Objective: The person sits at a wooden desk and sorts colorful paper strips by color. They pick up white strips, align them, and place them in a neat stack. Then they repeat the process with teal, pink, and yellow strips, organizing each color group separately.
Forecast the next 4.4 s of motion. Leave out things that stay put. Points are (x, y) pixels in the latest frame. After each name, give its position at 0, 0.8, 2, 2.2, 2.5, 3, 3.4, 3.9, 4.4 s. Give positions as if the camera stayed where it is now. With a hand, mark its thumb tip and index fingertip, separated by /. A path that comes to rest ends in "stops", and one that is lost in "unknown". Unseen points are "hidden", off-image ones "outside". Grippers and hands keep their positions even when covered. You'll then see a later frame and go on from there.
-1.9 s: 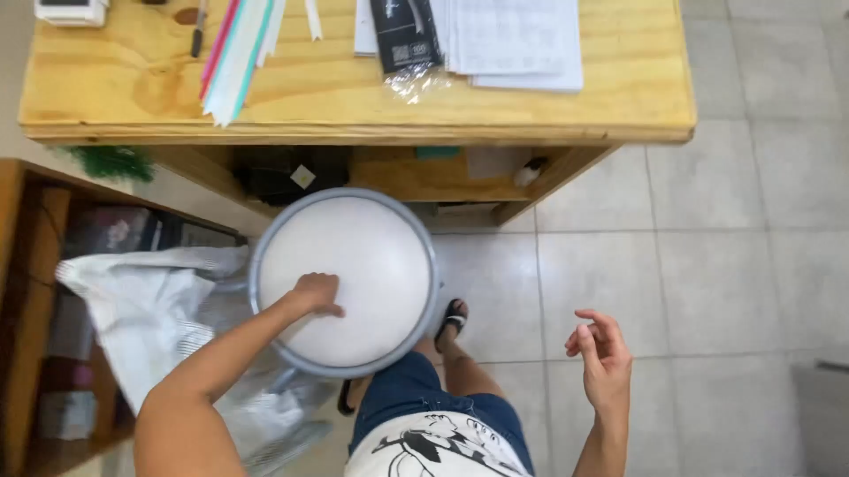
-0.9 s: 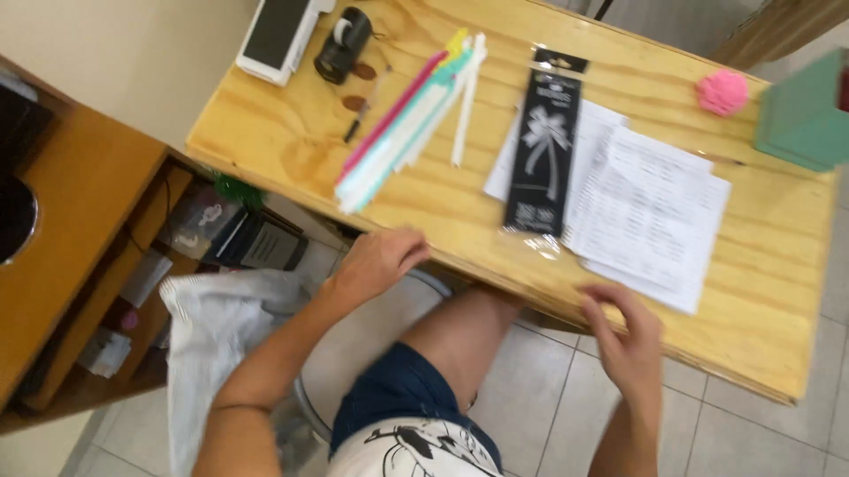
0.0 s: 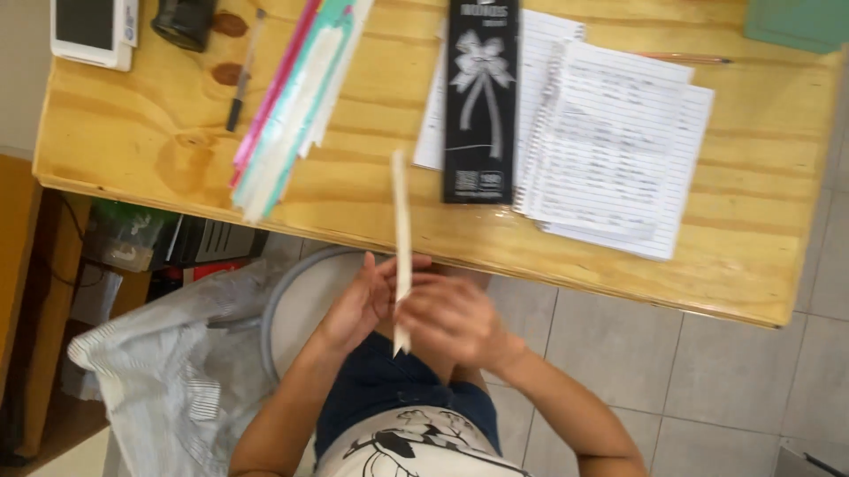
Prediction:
single white ribbon strip: (402, 252) (386, 76) (503, 154) (462, 135) (425, 134) (438, 116) stops
stack of notebook papers: (604, 143) (589, 140) (694, 179) stops
bunch of white ribbon strips: (292, 119) (292, 119) (292, 119) (292, 119) (292, 119) (292, 119) (286, 97) (308, 94) (343, 93)
pile of teal, pink and yellow strips: (289, 99) (289, 99) (289, 99) (289, 99) (289, 99) (289, 99) (289, 99) (267, 67) (272, 71)
left hand: (365, 252)/(429, 261) (403, 74)/(427, 79) (526, 146)/(546, 155) (475, 138)/(499, 161) (415, 154)/(439, 151) (282, 139)/(270, 123) (277, 173)/(272, 155) (284, 125)/(248, 92) (375, 81)/(398, 106)
right hand: (406, 327)/(396, 324) (674, 177)/(709, 158) (712, 38)/(713, 37) (685, 10)/outside (410, 99)/(411, 100) (326, 48)/(332, 13) (308, 73)/(315, 28) (342, 57)/(357, 35) outside

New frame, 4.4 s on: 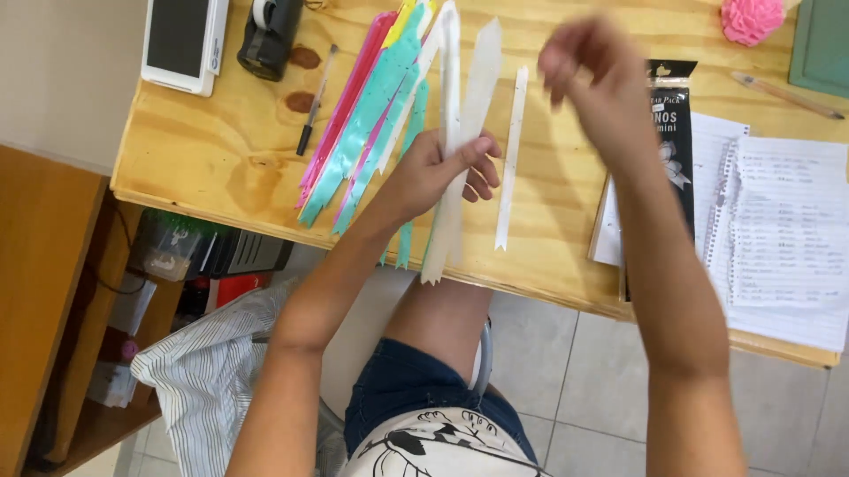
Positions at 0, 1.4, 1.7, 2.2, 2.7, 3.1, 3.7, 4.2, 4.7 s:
bunch of white ribbon strips: (451, 148) (474, 157) (472, 156) (472, 154) (426, 138) (477, 153) (452, 155) (450, 148) (452, 144)
left hand: (487, 140)/(498, 161) (509, 126)/(507, 114) (507, 120)/(508, 117) (496, 111)/(501, 116) (439, 83)/(450, 105) (511, 110)/(514, 112) (479, 112)/(482, 129) (474, 96)/(479, 109) (477, 95)/(483, 114)
right hand: (548, 59)/(558, 48) (497, 108)/(509, 118) (491, 112)/(505, 122) (500, 100)/(506, 110) (530, 122)/(548, 127) (512, 96)/(523, 115) (519, 91)/(535, 106) (523, 75)/(529, 92) (525, 78)/(548, 70)

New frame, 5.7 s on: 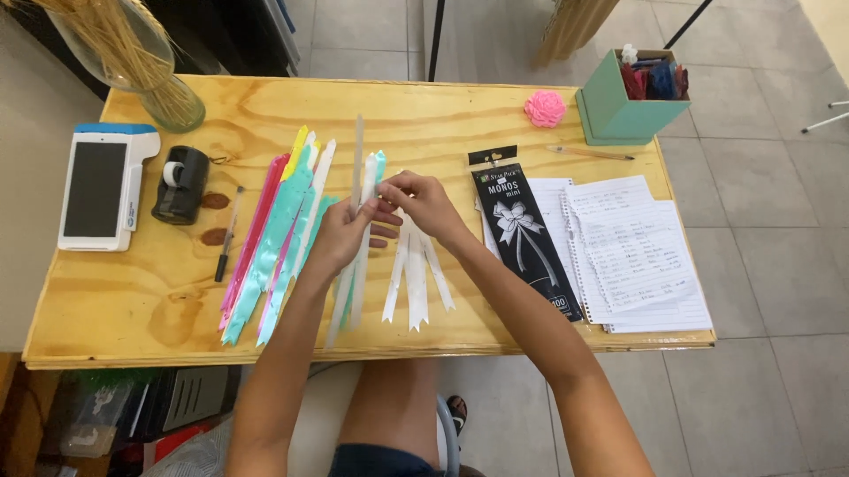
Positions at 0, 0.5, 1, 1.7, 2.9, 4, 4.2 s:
bunch of white ribbon strips: (358, 238) (329, 227) (357, 244) (257, 375) (322, 243) (382, 212) (398, 216)
single teal ribbon strip: (367, 225) (418, 245) (415, 245) hidden hidden hidden hidden
left hand: (373, 197)/(391, 210) (340, 192)/(357, 201) (374, 208)/(390, 223) (262, 348)/(288, 347) (331, 222)/(349, 231) (386, 222)/(387, 229) (396, 236)/(387, 242)
right hand: (379, 188)/(376, 191) (416, 196)/(422, 195) (402, 196)/(409, 192) (290, 188)/(310, 183) (421, 167)/(426, 175) (375, 197)/(378, 195) (401, 177)/(395, 180)

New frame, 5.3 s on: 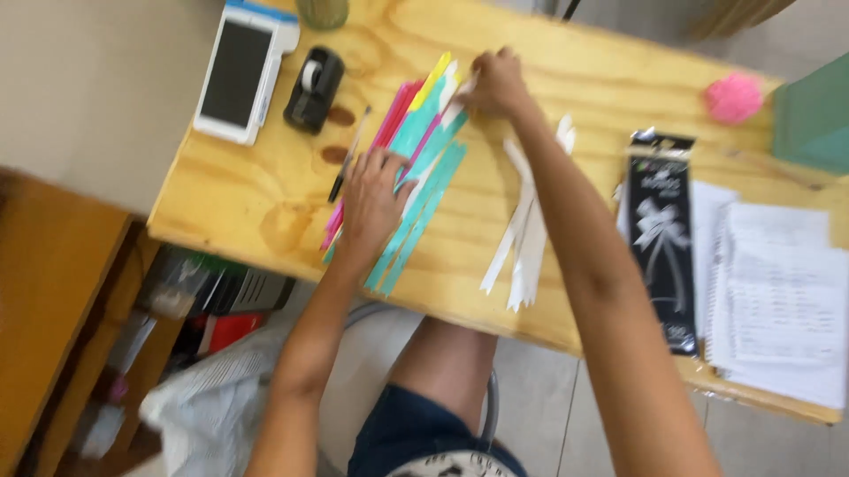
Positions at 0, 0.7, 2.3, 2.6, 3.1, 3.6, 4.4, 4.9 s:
bunch of white ribbon strips: hidden hidden (351, 301) (331, 317) (338, 308) (337, 293) (383, 240) (396, 235)
left hand: (415, 180)/(410, 169) (411, 164)/(406, 161) (357, 302)/(366, 317) (339, 312)/(351, 327) (346, 307)/(358, 322) (346, 292)/(361, 304) (386, 229)/(388, 223) (400, 225)/(398, 218)
right hand: (451, 100)/(472, 70) (455, 111)/(470, 86) (445, 86)/(445, 64) (445, 93)/(447, 79) (446, 92)/(451, 76) (449, 102)/(447, 91) (437, 145)/(426, 139) (433, 139)/(428, 129)

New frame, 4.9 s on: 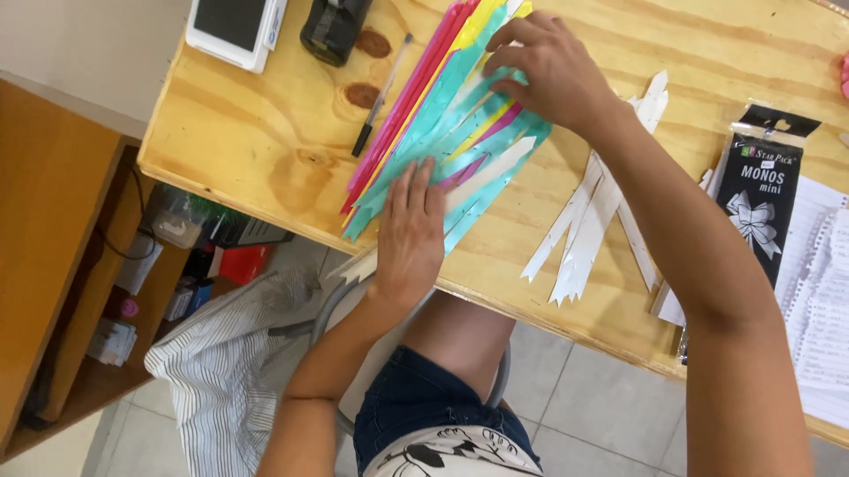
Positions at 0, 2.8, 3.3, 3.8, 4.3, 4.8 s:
bunch of white ribbon strips: (435, 209) (495, 202) (439, 152) (574, 183) (543, 174) (508, 170)
pile of teal, pink and yellow strips: (440, 122) (402, 115) stops
left hand: (441, 198)/(439, 188) (500, 202)/(507, 227) (455, 145)/(467, 120) (588, 188)/(587, 207) (560, 165)/(574, 160) (491, 197)/(492, 210)

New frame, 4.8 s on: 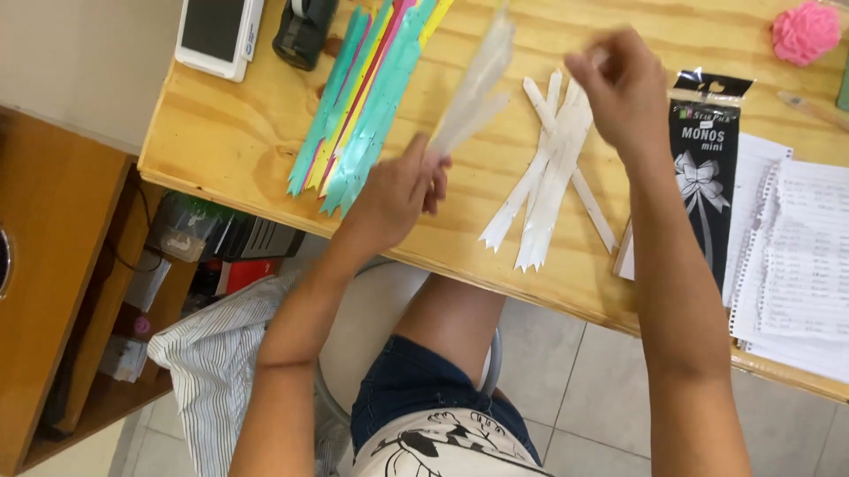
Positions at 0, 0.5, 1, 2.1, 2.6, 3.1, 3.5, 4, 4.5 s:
bunch of white ribbon strips: (448, 130) (322, 254) (409, 185) (524, 133) (463, 114) (469, 121) (492, 130) (499, 130) (500, 136)
left hand: (435, 155)/(441, 169) (327, 262)/(346, 274) (413, 200)/(428, 206) (525, 154)/(519, 166) (474, 116)/(465, 139) (489, 104)/(479, 129) (519, 116)/(491, 131) (521, 122)/(501, 136) (522, 130)/(504, 144)

